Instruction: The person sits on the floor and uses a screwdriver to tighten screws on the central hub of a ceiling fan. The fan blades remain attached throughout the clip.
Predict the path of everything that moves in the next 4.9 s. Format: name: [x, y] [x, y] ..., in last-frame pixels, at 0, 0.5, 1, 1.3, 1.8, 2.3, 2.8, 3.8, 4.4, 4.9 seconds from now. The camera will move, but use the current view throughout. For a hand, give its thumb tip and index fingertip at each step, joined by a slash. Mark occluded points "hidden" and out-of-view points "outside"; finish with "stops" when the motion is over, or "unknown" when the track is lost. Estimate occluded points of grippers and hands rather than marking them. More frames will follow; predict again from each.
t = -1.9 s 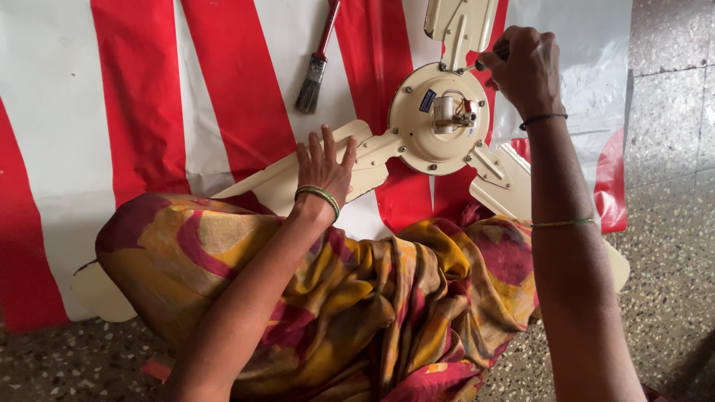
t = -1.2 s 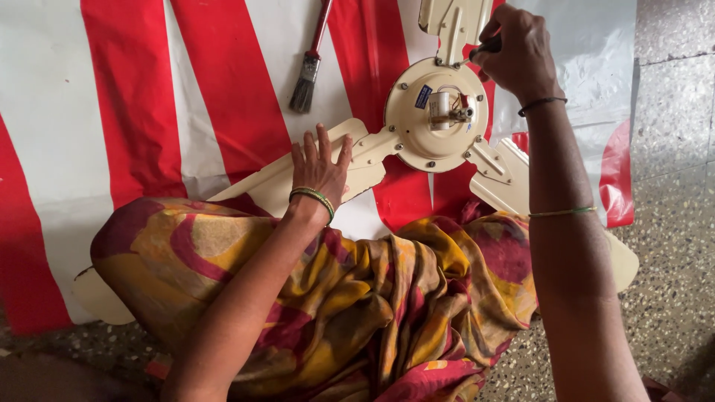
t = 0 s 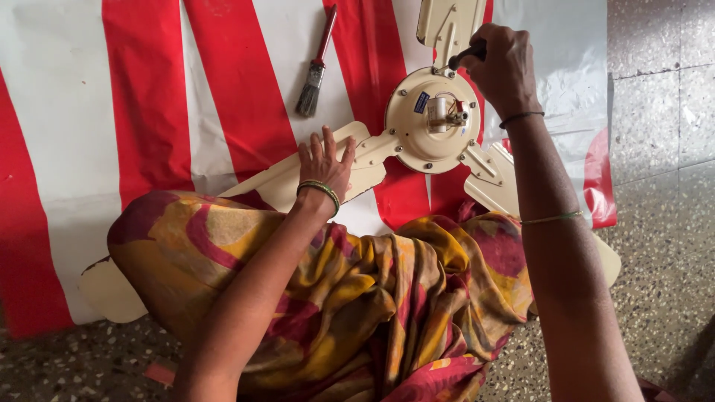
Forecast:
black-handled screwdriver: [467, 55] [466, 54] [462, 58] [463, 55] [457, 57] [457, 59] [519, 158] [513, 166] [500, 171] [502, 168]
right hand: [466, 56]/[473, 46] [465, 56]/[473, 46] [459, 51]/[477, 58] [459, 59]/[474, 36] [454, 57]/[465, 47] [451, 43]/[471, 53] [512, 152]/[531, 150] [506, 159]/[518, 157] [489, 170]/[524, 153] [489, 164]/[523, 150]

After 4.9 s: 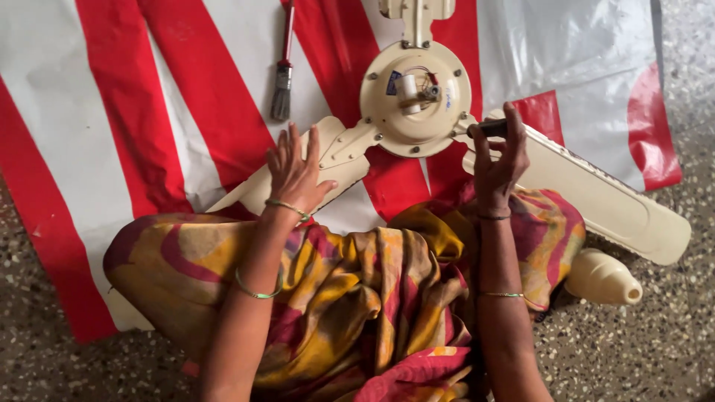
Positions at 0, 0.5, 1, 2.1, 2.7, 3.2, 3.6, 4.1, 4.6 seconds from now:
black-handled screwdriver: [486, 130] [486, 133] [483, 138] [489, 139] [500, 136] [497, 126] [493, 111] [498, 105] [501, 114]
right hand: [473, 127]/[506, 104] [476, 133]/[515, 111] [470, 133]/[503, 117] [479, 134]/[511, 120] [486, 132]/[528, 123] [486, 124]/[525, 111] [484, 113]/[511, 91] [480, 106]/[523, 79] [485, 113]/[516, 91]

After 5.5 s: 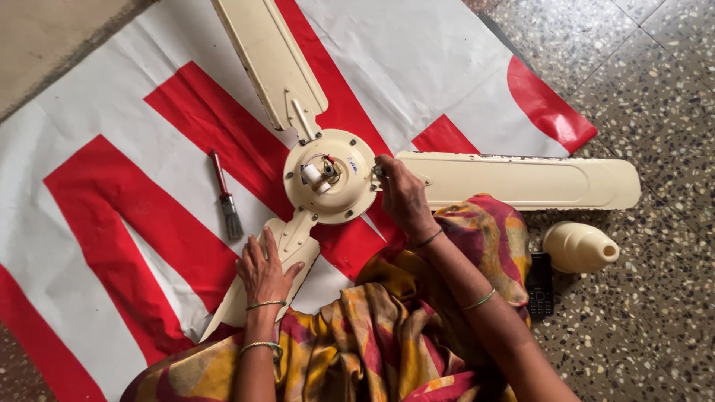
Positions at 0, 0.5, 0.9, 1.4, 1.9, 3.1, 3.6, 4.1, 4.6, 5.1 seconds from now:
black-handled screwdriver: [381, 170] [388, 168] [386, 171] [404, 167] [397, 169] [399, 169] [395, 181] [391, 181] [387, 183] [394, 185]
right hand: [383, 174]/[382, 159] [388, 173]/[391, 158] [385, 174]/[392, 163] [397, 171]/[413, 156] [393, 173]/[404, 160] [393, 171]/[404, 156] [391, 184]/[398, 165] [389, 185]/[392, 168] [386, 189]/[386, 168] [384, 186]/[401, 174]

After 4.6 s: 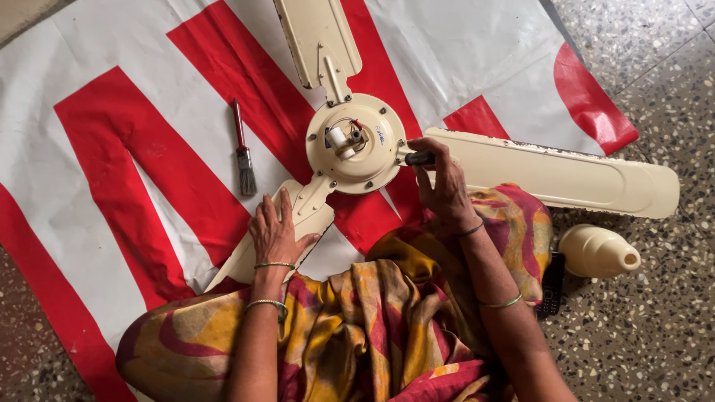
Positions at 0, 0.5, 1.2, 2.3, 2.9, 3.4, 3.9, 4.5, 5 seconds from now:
black-handled screwdriver: [418, 159] [423, 162] [432, 146] [415, 143] [428, 151] [423, 148] [437, 146] [431, 170] [427, 168]
right hand: [416, 164]/[420, 142] [412, 162]/[432, 151] [424, 146]/[446, 133] [413, 147]/[419, 138] [425, 155]/[436, 142] [420, 150]/[428, 140] [431, 147]/[447, 136] [427, 172]/[442, 160] [424, 171]/[437, 158]

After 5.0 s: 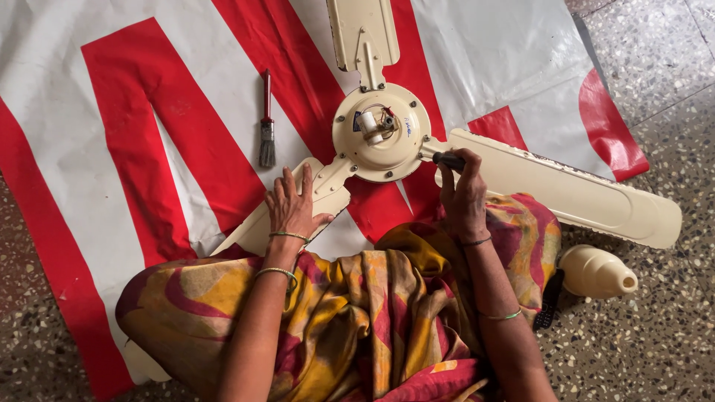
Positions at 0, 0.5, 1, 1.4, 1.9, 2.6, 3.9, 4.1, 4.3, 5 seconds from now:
black-handled screwdriver: [446, 160] [444, 159] [460, 158] [448, 156] [437, 157] [438, 155] [442, 147] [427, 144] [429, 143] [444, 137]
left hand: [333, 218]/[305, 164] [332, 218]/[303, 163] [332, 218]/[304, 163] [334, 216]/[307, 163] [333, 217]/[305, 163] [335, 217]/[309, 164] [333, 213]/[310, 159] [333, 214]/[310, 161] [332, 214]/[308, 159] [338, 202]/[302, 157]
right hand: [442, 163]/[458, 151] [441, 163]/[454, 152] [446, 159]/[479, 156] [448, 163]/[452, 146] [433, 151]/[456, 161] [433, 149]/[447, 162] [435, 153]/[449, 151] [439, 157]/[433, 146] [440, 153]/[434, 143] [440, 150]/[449, 141]

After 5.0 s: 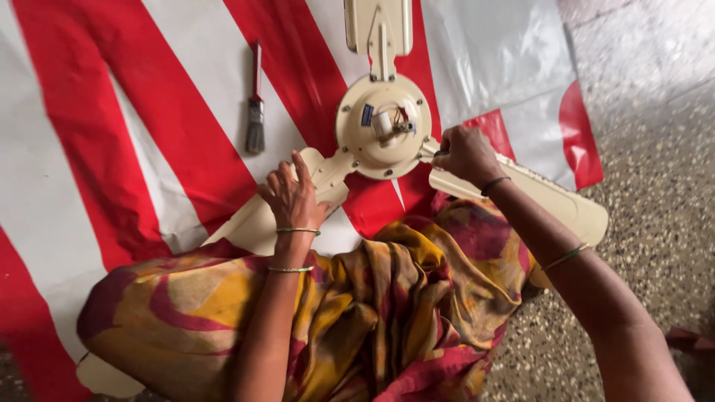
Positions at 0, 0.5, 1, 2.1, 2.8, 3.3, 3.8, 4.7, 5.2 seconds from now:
black-handled screwdriver: [441, 150] [458, 153] [455, 148] [464, 144] [544, 307] [543, 308] [605, 283] [398, 191] [375, 179]
left hand: [326, 206]/[293, 154] [325, 211]/[295, 160] [322, 208]/[296, 158] [324, 206]/[299, 154] [330, 209]/[297, 158] [330, 207]/[297, 159] [334, 199]/[305, 154] [328, 201]/[297, 152] [319, 184]/[300, 149]
right hand: [436, 162]/[445, 154] [454, 162]/[463, 150] [453, 157]/[459, 146] [459, 151]/[467, 146] [532, 300]/[539, 303] [533, 296]/[539, 298] [589, 269]/[600, 269] [392, 195]/[393, 184] [370, 183]/[369, 173]

